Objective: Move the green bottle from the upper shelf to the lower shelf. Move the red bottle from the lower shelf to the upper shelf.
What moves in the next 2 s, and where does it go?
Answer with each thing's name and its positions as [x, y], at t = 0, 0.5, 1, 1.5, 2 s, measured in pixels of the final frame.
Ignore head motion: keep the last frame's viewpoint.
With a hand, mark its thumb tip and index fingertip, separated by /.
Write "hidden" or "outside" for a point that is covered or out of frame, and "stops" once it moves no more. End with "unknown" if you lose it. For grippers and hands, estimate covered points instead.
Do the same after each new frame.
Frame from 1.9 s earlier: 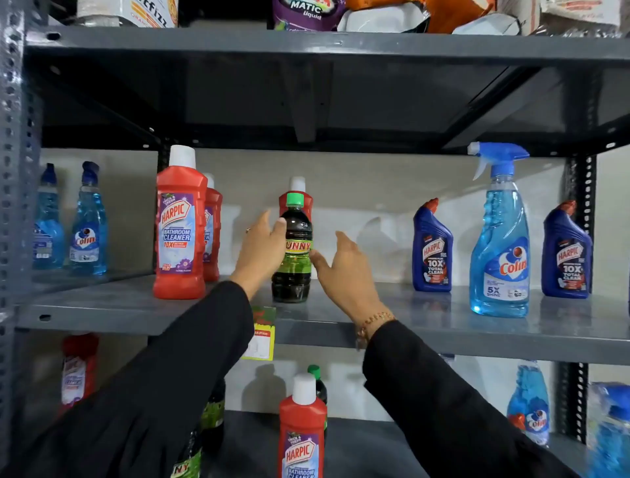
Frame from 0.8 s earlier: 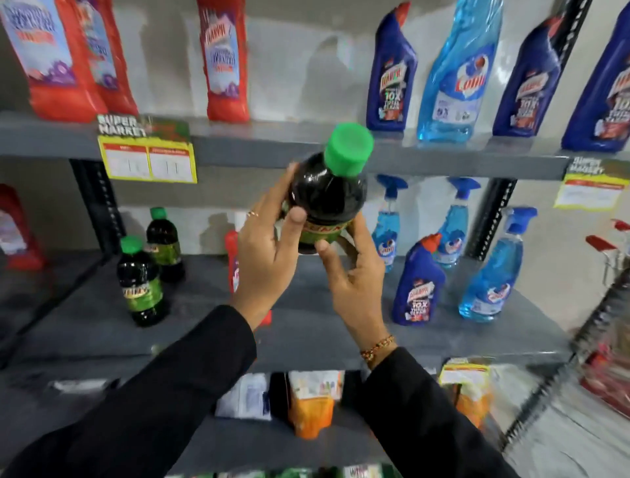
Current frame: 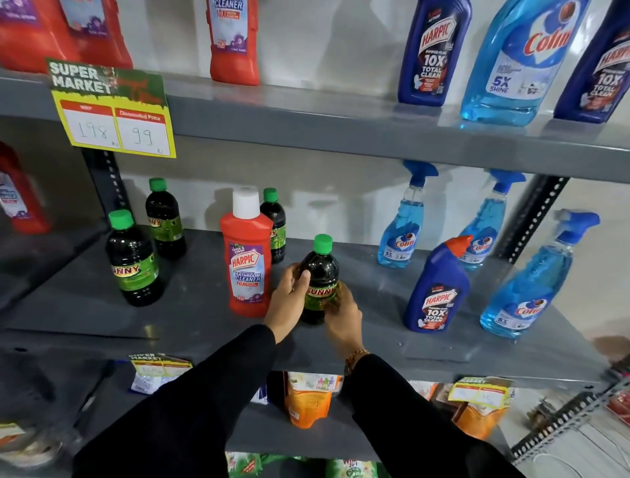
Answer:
dark Sunny bottle with green cap and label: [318, 281] [276, 278] stops
red Harpic bottle with white cap: [246, 255] [246, 255] [244, 269] outside outside
left hand: [309, 271]/[305, 262] [226, 241]/[226, 231] [230, 268]/[227, 253] [146, 28]/outside outside
right hand: [327, 310]/[332, 284] [251, 299]/[266, 281] [248, 305]/[261, 282] [204, 128]/[233, 66] outside

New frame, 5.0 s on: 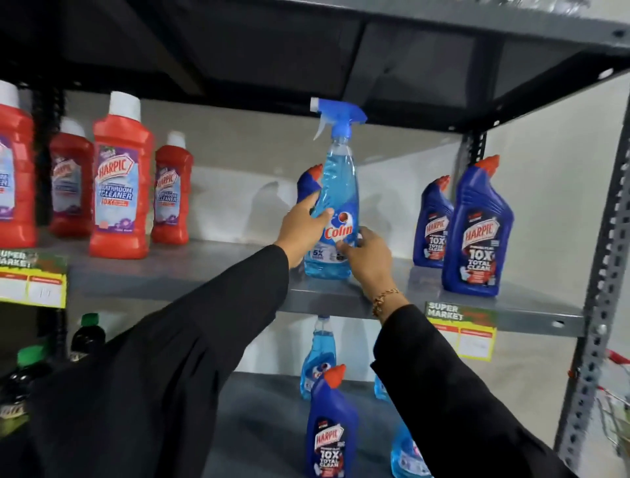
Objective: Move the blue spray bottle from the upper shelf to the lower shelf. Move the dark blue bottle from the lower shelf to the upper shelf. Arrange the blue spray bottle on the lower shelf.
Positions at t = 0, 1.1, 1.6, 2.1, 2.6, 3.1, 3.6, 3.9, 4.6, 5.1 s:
blue Colin spray bottle: [335, 202] [261, 406] [257, 408] [257, 408] [257, 408] [257, 408] [257, 408] [257, 408] [297, 401] [338, 406]
dark blue Harpic bottle with red cap: [331, 429] [331, 429] [331, 429] [332, 425] [353, 355] [336, 206] [331, 219] [332, 235] stops
left hand: [332, 210]/[325, 193] [254, 428]/[248, 391] [245, 438]/[232, 415] [321, 419]/[316, 399] [340, 362]/[324, 354] [322, 210]/[315, 193] [314, 212]/[307, 197] [252, 352]/[252, 346] [298, 396]/[288, 373] [339, 398]/[325, 376]
right hand: [337, 243]/[345, 234] [266, 451]/[276, 427] [277, 471]/[294, 440] [329, 473]/[348, 439] [345, 410]/[383, 367] [333, 244]/[358, 211] [339, 246]/[358, 221] [293, 404]/[305, 373] [299, 433]/[316, 402] [340, 434]/[350, 409]

